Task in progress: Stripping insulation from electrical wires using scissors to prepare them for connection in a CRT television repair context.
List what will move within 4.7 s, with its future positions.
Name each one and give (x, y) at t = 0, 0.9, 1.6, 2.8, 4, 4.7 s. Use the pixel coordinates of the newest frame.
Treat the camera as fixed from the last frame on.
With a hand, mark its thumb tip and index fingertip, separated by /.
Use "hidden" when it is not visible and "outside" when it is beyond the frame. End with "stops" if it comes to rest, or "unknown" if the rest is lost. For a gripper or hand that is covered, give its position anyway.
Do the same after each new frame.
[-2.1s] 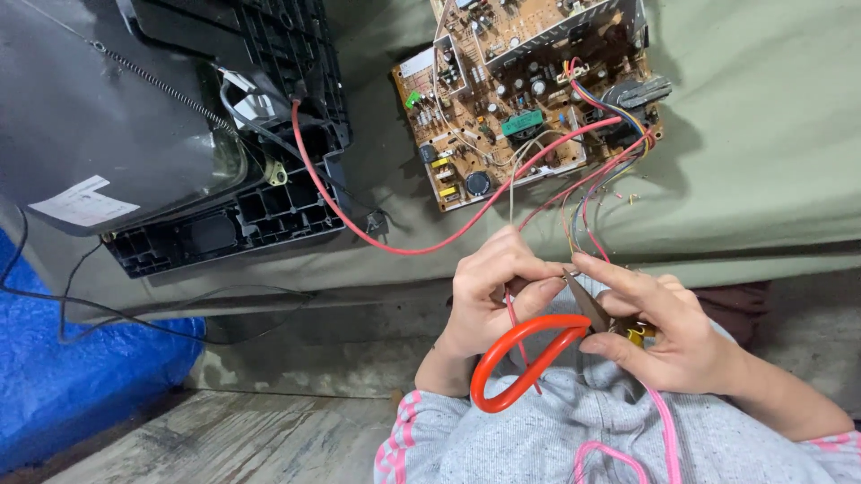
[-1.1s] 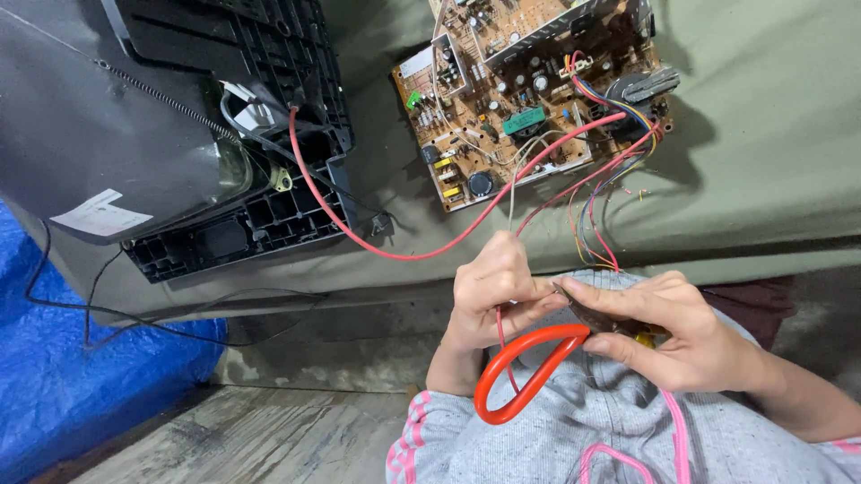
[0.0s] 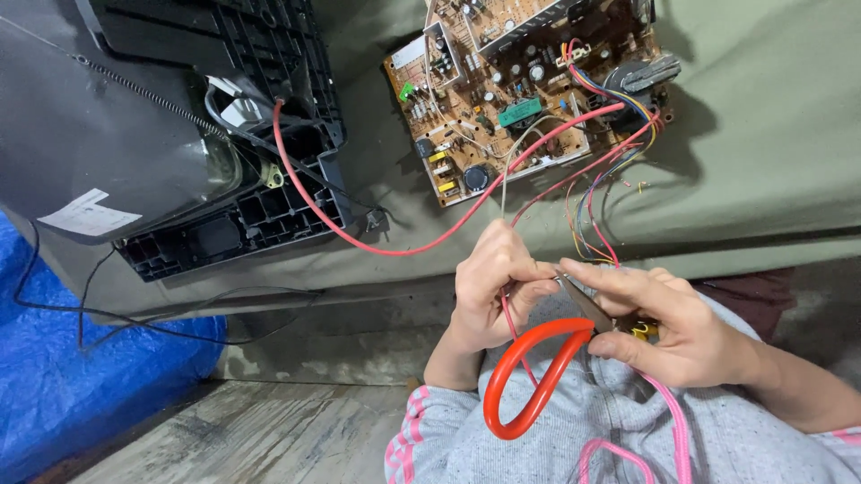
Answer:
scissors with red and yellow handles: (601, 323) (591, 322) (594, 309) (600, 329) (630, 298) (660, 296)
left hand: (551, 288)/(554, 278) (554, 306)/(540, 296) (569, 290)/(544, 297) (538, 288)/(549, 283) (562, 265)/(555, 256) (556, 281)/(562, 270)
right hand: (591, 345)/(568, 264) (585, 342)/(563, 279) (587, 321)/(568, 265) (594, 353)/(564, 274) (639, 290)/(594, 254) (658, 278)/(601, 228)

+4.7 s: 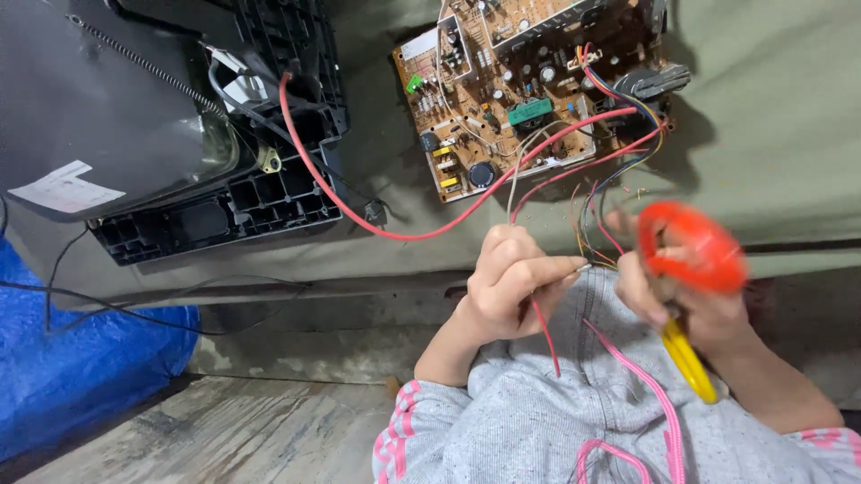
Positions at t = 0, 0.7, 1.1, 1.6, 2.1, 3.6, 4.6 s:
scissors with red and yellow handles: (669, 289) (612, 309) (609, 308) (605, 304) (603, 299) (620, 284) (618, 316)
left hand: (568, 272)/(575, 260) (563, 261)/(573, 260) (567, 264)/(570, 263) (573, 267)/(573, 260) (552, 297)/(576, 260) (583, 284)/(587, 249) (573, 273)/(571, 270)
right hand: (669, 272)/(611, 222) (600, 332)/(598, 250) (593, 328)/(593, 252) (591, 320)/(596, 253) (591, 313)/(599, 252) (623, 296)/(621, 244) (616, 340)/(596, 257)

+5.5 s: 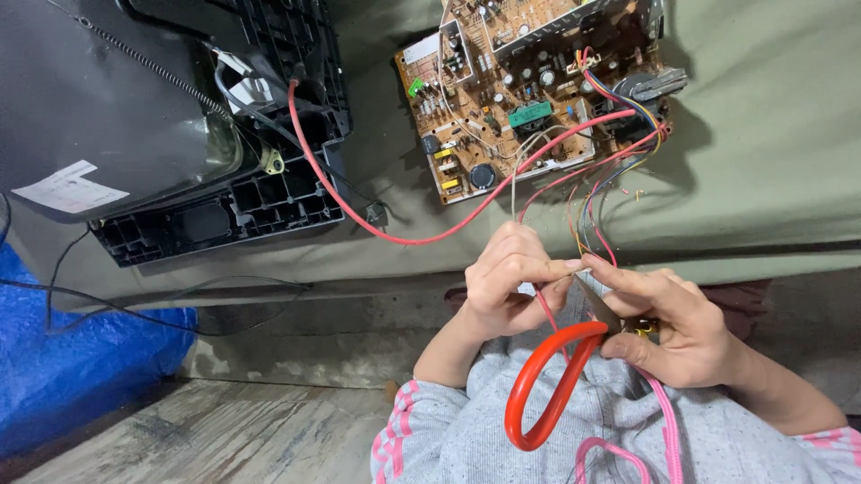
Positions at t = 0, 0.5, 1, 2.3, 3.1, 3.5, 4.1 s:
scissors with red and yellow handles: (613, 325) (614, 316) (616, 320) (613, 293) (608, 301) (607, 298) (655, 320)
left hand: (566, 269)/(572, 265) (571, 273)/(571, 267) (572, 276)/(573, 262) (585, 260)/(586, 256) (568, 300)/(582, 274) (581, 279)/(568, 292) (578, 267)/(571, 263)
right hand: (602, 347)/(595, 261) (600, 344)/(602, 264) (607, 346)/(604, 266) (609, 307)/(615, 248) (601, 310)/(615, 265) (605, 306)/(620, 265) (657, 334)/(663, 247)

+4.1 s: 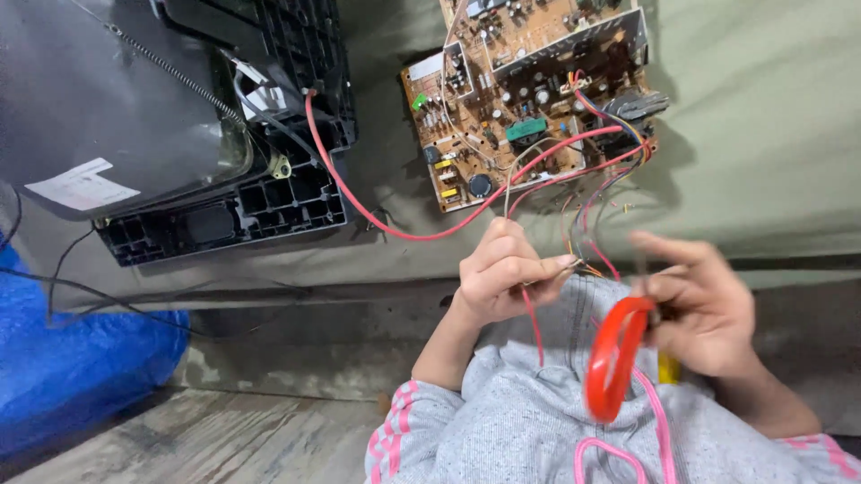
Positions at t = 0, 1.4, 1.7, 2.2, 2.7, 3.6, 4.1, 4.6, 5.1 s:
scissors with red and yellow handles: (643, 320) (631, 314) (615, 328) (598, 341) (627, 327) (624, 330) (609, 334) (609, 332) (606, 326)
thin red and beige wire pair: (509, 219) (490, 210) (485, 212) (489, 222) (495, 220) (518, 217) stops
left hand: (570, 264)/(564, 260) (545, 268)/(546, 253) (514, 281)/(520, 280) (489, 296)/(507, 302) (534, 291)/(526, 282) (585, 271)/(575, 268) (577, 276)/(576, 266) stops
right hand: (644, 333)/(650, 251) (634, 310)/(568, 265) (639, 328)/(547, 295) (623, 337)/(531, 327) (606, 323)/(576, 332) (605, 368)/(609, 252) (592, 371)/(595, 261) (590, 367)/(591, 261) (584, 362)/(592, 254)

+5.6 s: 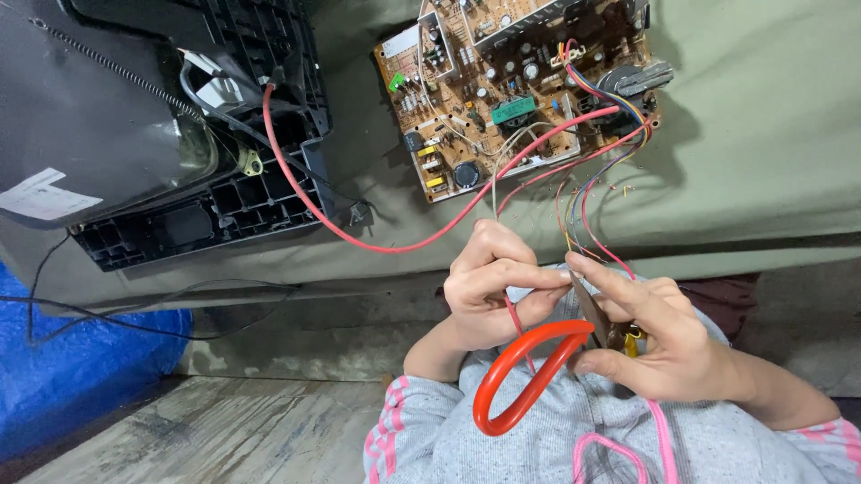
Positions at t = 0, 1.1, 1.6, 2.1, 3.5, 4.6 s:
scissors with red and yellow handles: (599, 328) (602, 317) (618, 332) (605, 338) (622, 328) (626, 323)
left hand: (563, 281)/(562, 274) (557, 289)/(562, 279) (559, 283)/(561, 278) (551, 289)/(556, 278) (547, 283)/(535, 265) (551, 275)/(543, 260)
right hand: (573, 368)/(578, 254) (576, 346)/(587, 259) (605, 370)/(594, 264) (592, 373)/(585, 281) (649, 332)/(551, 264) (647, 334)/(566, 268)

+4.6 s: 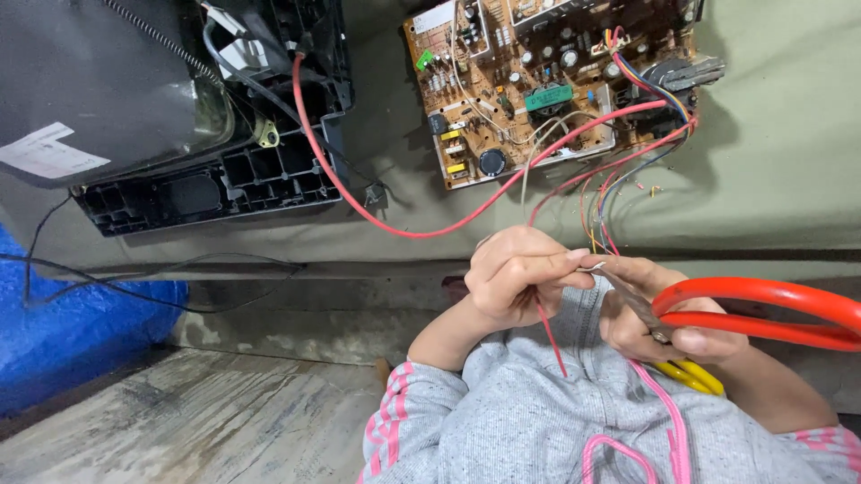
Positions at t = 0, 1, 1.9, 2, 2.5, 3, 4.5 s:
scissors with red and yellow handles: (659, 327) (667, 323) (661, 302) (666, 303) (678, 306) (671, 310) (597, 312)
left hand: (585, 271)/(578, 256) (571, 260)/(584, 248) (591, 236)/(596, 239) (590, 234)/(596, 238) (601, 261)/(595, 245) (593, 254)/(585, 255) (557, 258)/(555, 284)
right hand: (681, 339)/(598, 265) (688, 336)/(587, 253) (667, 315)/(600, 226) (668, 310)/(603, 225) (698, 314)/(611, 241) (692, 326)/(613, 249) (572, 342)/(573, 242)

